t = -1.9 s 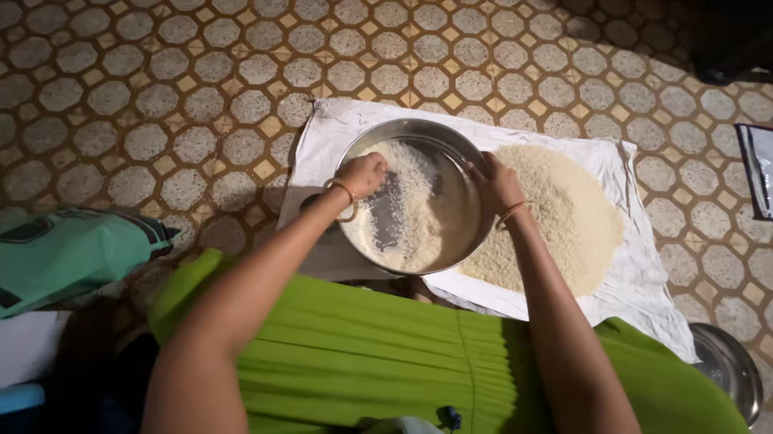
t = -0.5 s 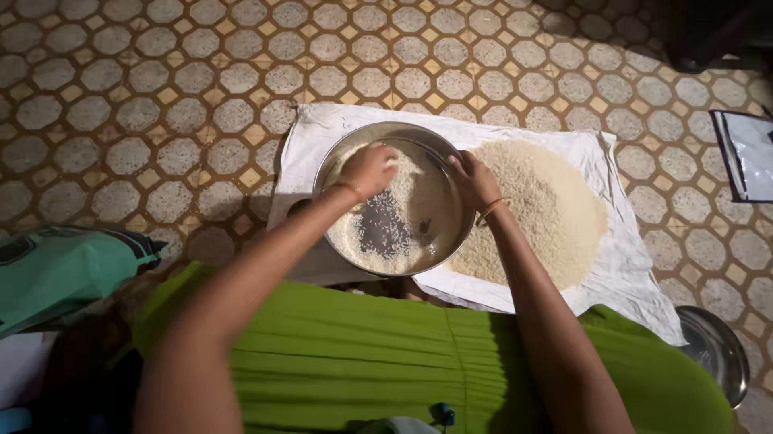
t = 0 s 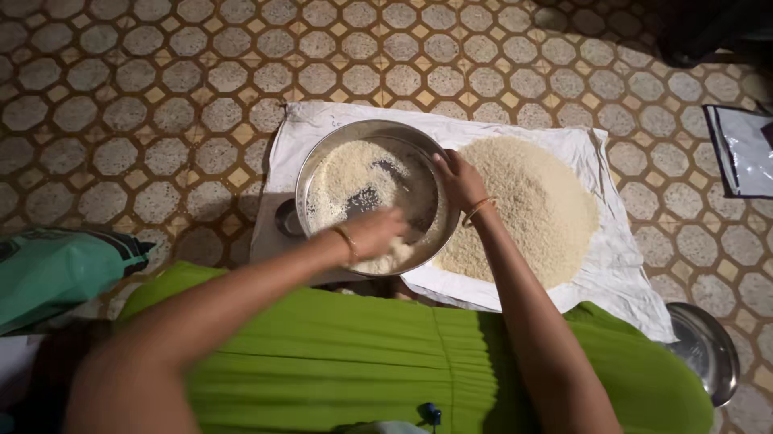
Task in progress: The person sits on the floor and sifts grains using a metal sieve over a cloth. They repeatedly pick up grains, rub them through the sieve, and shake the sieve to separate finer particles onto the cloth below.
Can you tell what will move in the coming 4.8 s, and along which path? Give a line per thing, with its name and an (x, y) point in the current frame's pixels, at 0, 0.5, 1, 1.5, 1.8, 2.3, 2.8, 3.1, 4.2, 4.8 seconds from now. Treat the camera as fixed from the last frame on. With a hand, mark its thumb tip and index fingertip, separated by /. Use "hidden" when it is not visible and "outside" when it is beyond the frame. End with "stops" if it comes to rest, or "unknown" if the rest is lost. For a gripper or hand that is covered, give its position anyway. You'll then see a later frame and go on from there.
left hand: (393, 252)/(402, 243) (353, 179)/(355, 181) (385, 160)/(380, 164) (392, 158)/(394, 154) (379, 206)/(376, 215) (391, 224)/(385, 227) (393, 216)/(389, 211) (394, 211)/(402, 209) (376, 225)/(359, 233) (372, 235)/(366, 236)

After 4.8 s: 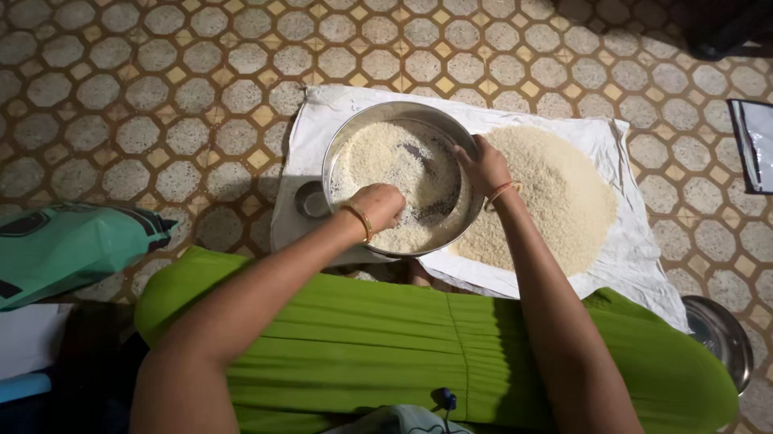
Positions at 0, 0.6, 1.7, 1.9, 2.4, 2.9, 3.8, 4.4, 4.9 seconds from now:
left hand: (390, 221)/(386, 222) (386, 218)/(377, 222) (403, 204)/(401, 207) (410, 197)/(403, 205) (386, 214)/(383, 216) (384, 188)/(382, 182) (394, 202)/(388, 204) (447, 250)/(442, 213) (434, 237)/(421, 192)

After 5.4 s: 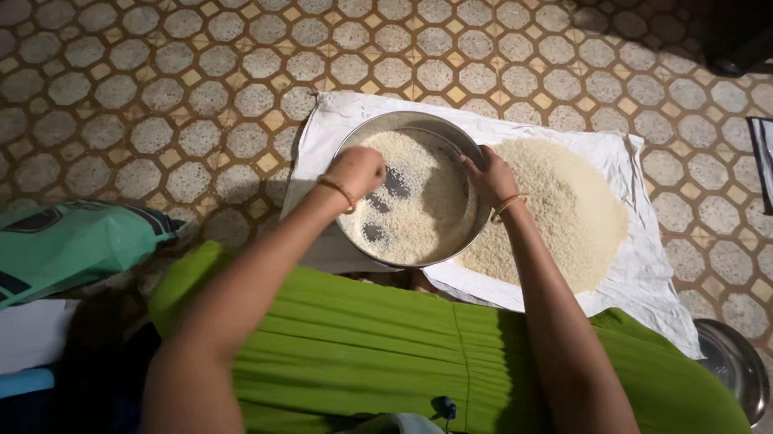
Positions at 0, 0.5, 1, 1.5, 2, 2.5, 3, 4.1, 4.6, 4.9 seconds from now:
left hand: (379, 177)/(376, 181) (372, 164)/(380, 164) (398, 191)/(396, 195) (390, 165)/(400, 155) (381, 193)/(380, 195) (377, 202)/(374, 201) (392, 186)/(410, 179) (389, 183)/(379, 184) (396, 193)/(388, 189) (434, 255)/(443, 247)

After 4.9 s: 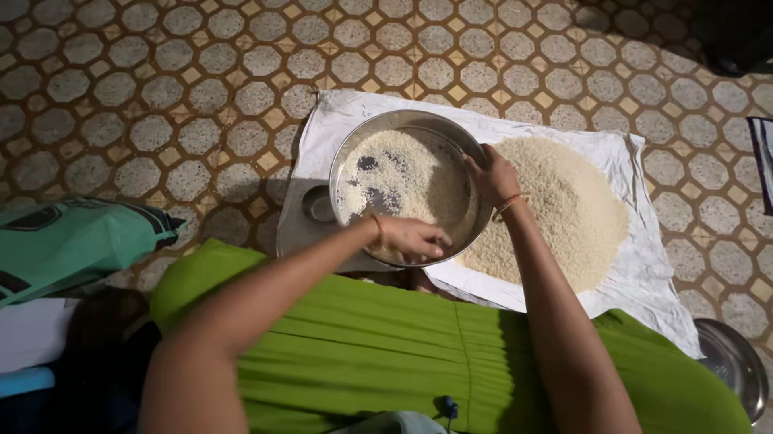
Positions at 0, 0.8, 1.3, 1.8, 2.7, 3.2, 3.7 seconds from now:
left hand: (436, 253)/(445, 245) (415, 223)/(423, 228) (457, 237)/(456, 221) (388, 198)/(393, 204) (415, 265)/(434, 235) (393, 241)/(399, 197) (418, 216)/(412, 178)
right hand: (464, 158)/(478, 150) (464, 159)/(478, 152) (478, 147)/(477, 151) (470, 147)/(471, 149) (459, 157)/(473, 150) stops

